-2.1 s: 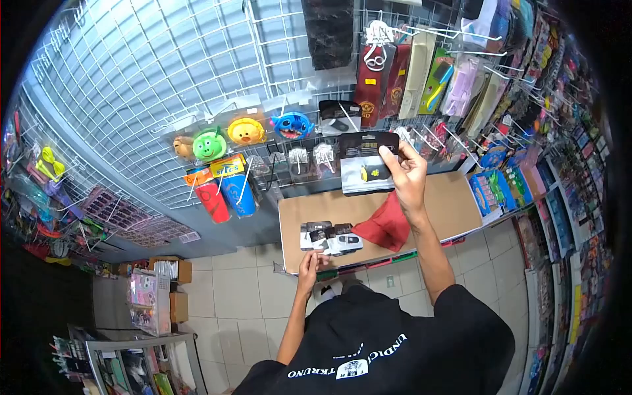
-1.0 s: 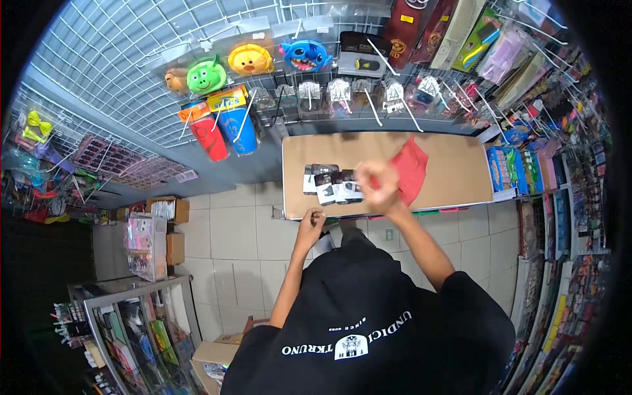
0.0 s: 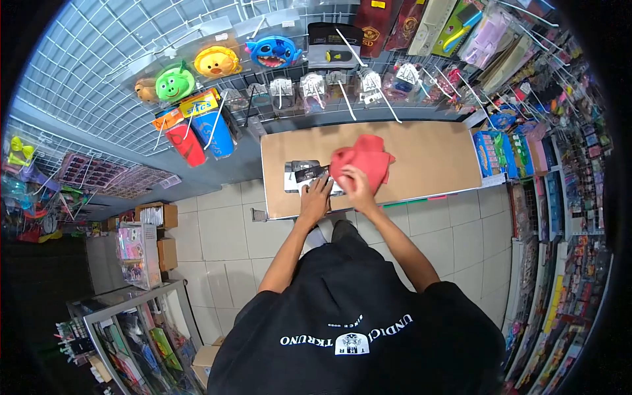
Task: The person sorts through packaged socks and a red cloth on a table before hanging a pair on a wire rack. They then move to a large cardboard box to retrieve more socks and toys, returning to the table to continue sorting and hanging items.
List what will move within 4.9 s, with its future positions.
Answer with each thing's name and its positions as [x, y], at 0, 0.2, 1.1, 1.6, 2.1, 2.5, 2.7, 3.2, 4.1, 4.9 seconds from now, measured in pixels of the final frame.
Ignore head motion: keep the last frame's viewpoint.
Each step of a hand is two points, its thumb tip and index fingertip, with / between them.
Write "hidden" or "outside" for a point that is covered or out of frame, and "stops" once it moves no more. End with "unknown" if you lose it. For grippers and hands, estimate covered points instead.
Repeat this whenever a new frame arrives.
black-and-white pack with dark item: [333, 185] [333, 185] [333, 185] [341, 182] [337, 184] [329, 187] [329, 182] [330, 178] [332, 172] [350, 95]
red cloth: [362, 163] [354, 165] [380, 159] stops
left hand: [328, 197]/[331, 183] [325, 198]/[328, 187] [324, 195]/[318, 178] [332, 184]/[323, 178] [325, 187]/[322, 183] [322, 184]/[321, 180] [321, 184]/[319, 183] [325, 182]/[322, 171] [323, 178]/[314, 168] [297, 181]/[300, 179]
right hand: [343, 179]/[344, 169] [332, 186]/[331, 171] [369, 167]/[374, 156] [343, 192]/[357, 176] [348, 176]/[347, 176] [343, 179]/[339, 174] [342, 175]/[336, 173] [343, 166]/[340, 159] [343, 162]/[340, 160] [382, 80]/[378, 67]

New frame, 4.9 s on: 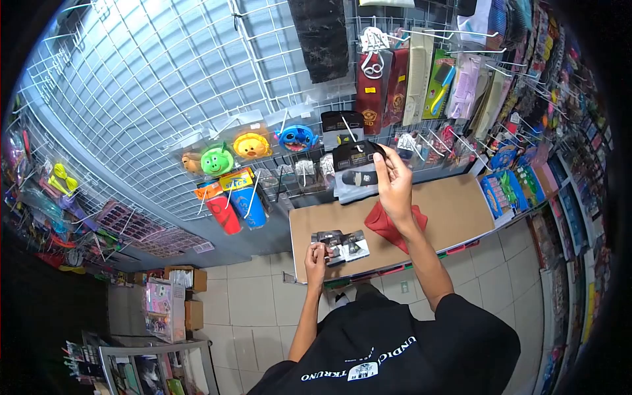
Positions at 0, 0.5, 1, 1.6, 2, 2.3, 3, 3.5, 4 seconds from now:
black-and-white pack with dark item: [357, 171] [344, 131] stops
black-and-white pack with two yellow dots: hidden hidden [355, 245] [346, 246] [349, 252] [348, 256] [344, 260] [344, 259] [356, 242]
small black-and-white pack: hidden hidden [331, 247] [338, 252] [347, 255] [346, 259] [342, 262] [342, 261] [350, 243]
left hand: [321, 246]/[324, 245] [334, 254]/[334, 254] [334, 257]/[320, 251] [343, 257]/[331, 246] [342, 256]/[333, 245] [338, 249]/[338, 247] [331, 251]/[330, 249] [331, 250]/[330, 247] [316, 250]/[330, 244]
right hand: [377, 156]/[373, 147] [369, 128]/[380, 112] [363, 248]/[374, 234] [347, 253]/[358, 239] [355, 244]/[355, 245] [353, 247]/[356, 241] [349, 280]/[349, 246] [349, 255]/[353, 240] [369, 222]/[369, 215]

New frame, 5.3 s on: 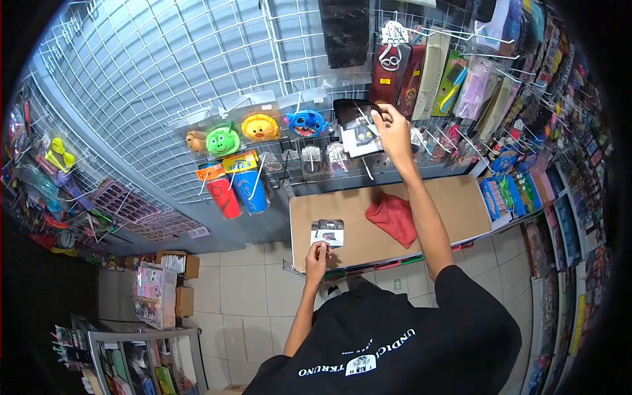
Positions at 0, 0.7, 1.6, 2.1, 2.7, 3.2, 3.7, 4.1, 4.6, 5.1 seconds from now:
black-and-white pack with two yellow dots: [361, 133] [385, 161] [365, 127] [356, 122] stops
small black-and-white pack: [359, 130] [352, 120] [352, 120] hidden hidden hidden hidden hidden hidden hidden
black-and-white pack with red item: [328, 233] [328, 233] [328, 233] [328, 233] [341, 231] [352, 231] [352, 231] hidden hidden hidden
small black-and-white pack: hidden hidden hidden hidden [337, 236] [325, 235] stops
red cloth: [394, 217] [394, 217] [394, 217] [394, 217] [394, 217] [397, 213] [374, 224] [365, 224] [346, 221] [336, 224]
left hand: [324, 244]/[328, 246] [331, 250]/[331, 251] [331, 251]/[331, 251] [326, 244]/[308, 237] [328, 239]/[326, 236] [326, 245]/[318, 235] [349, 255]/[347, 243] [347, 253]/[347, 241] [337, 261]/[328, 246] [333, 261]/[326, 247]
right hand: [374, 112]/[376, 108] [399, 150]/[399, 144] [377, 111]/[380, 110] [346, 238]/[345, 231] [350, 233]/[354, 231] [391, 220]/[399, 209] [354, 232]/[357, 224] [353, 233]/[348, 221] [337, 219]/[336, 211] [337, 228]/[329, 218]

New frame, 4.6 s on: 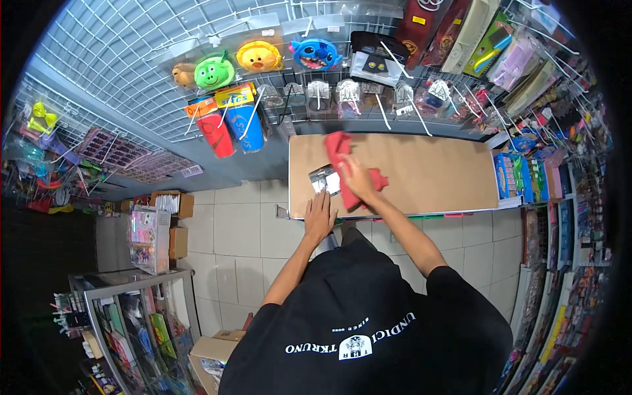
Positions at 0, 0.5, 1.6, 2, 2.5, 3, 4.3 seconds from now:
black-and-white pack with red item: hidden hidden [370, 179] [361, 188] [354, 183] [356, 190] [399, 104]
small black-and-white pack: [325, 181] [325, 181] [325, 180] [331, 179] [351, 183] [354, 191] [398, 105]
red cloth: [353, 172] [339, 172] [429, 178] stops
left hand: [336, 211]/[328, 193] [332, 211]/[326, 194] [320, 181]/[306, 169] [324, 170]/[320, 169] [338, 173]/[344, 168] [349, 179]/[354, 175] [331, 175]/[344, 173]
right hand: [342, 165]/[341, 156] [339, 174]/[332, 162] [383, 179]/[388, 174] [373, 181]/[376, 176] [366, 169]/[369, 169] [366, 177]/[370, 175] [423, 90]/[421, 82]

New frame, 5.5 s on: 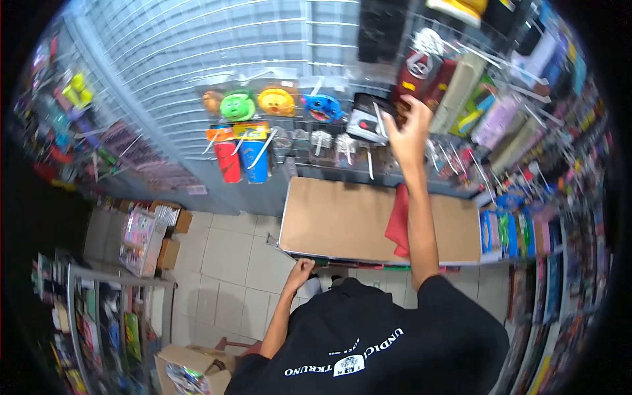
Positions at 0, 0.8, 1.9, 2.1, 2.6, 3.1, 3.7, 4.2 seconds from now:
left hand: [313, 261]/[312, 263] [373, 383]/[374, 382] outside outside outside stops
right hand: [390, 112]/[407, 98] [338, 290]/[339, 288] [245, 379]/[243, 377] [206, 394]/[204, 393] outside outside outside outside

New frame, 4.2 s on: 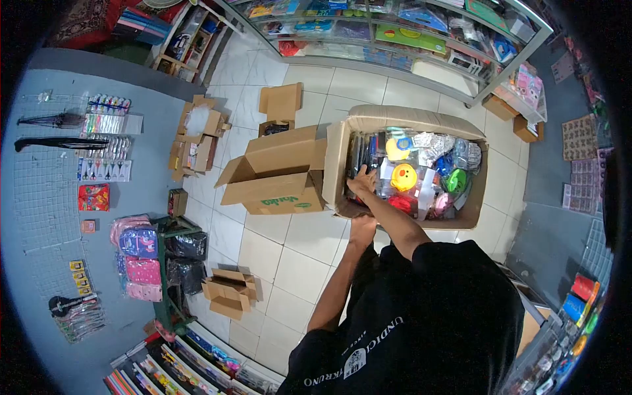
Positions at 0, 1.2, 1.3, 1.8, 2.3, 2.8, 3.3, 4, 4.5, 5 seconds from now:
bundle of long black sock packs: [362, 163] [362, 163] [362, 163] [370, 171] [378, 171] [405, 178] [455, 245] [455, 329] [429, 369] [438, 378]
left hand: [374, 223]/[374, 222] [379, 230]/[377, 215] [379, 230]/[375, 213] [335, 231]/[327, 224] [324, 216]/[319, 207] [380, 177]/[387, 169] [433, 250]/[441, 222] [449, 322]/[457, 314] [432, 367]/[440, 359] [441, 379]/[451, 373]
right hand: [346, 179]/[365, 166] [348, 171]/[375, 161] [350, 171]/[376, 161] [371, 177]/[376, 162] [383, 175]/[383, 166] [417, 192]/[417, 178] [449, 273]/[468, 253] [444, 351]/[464, 338] [417, 382]/[428, 375] [424, 389]/[432, 381]

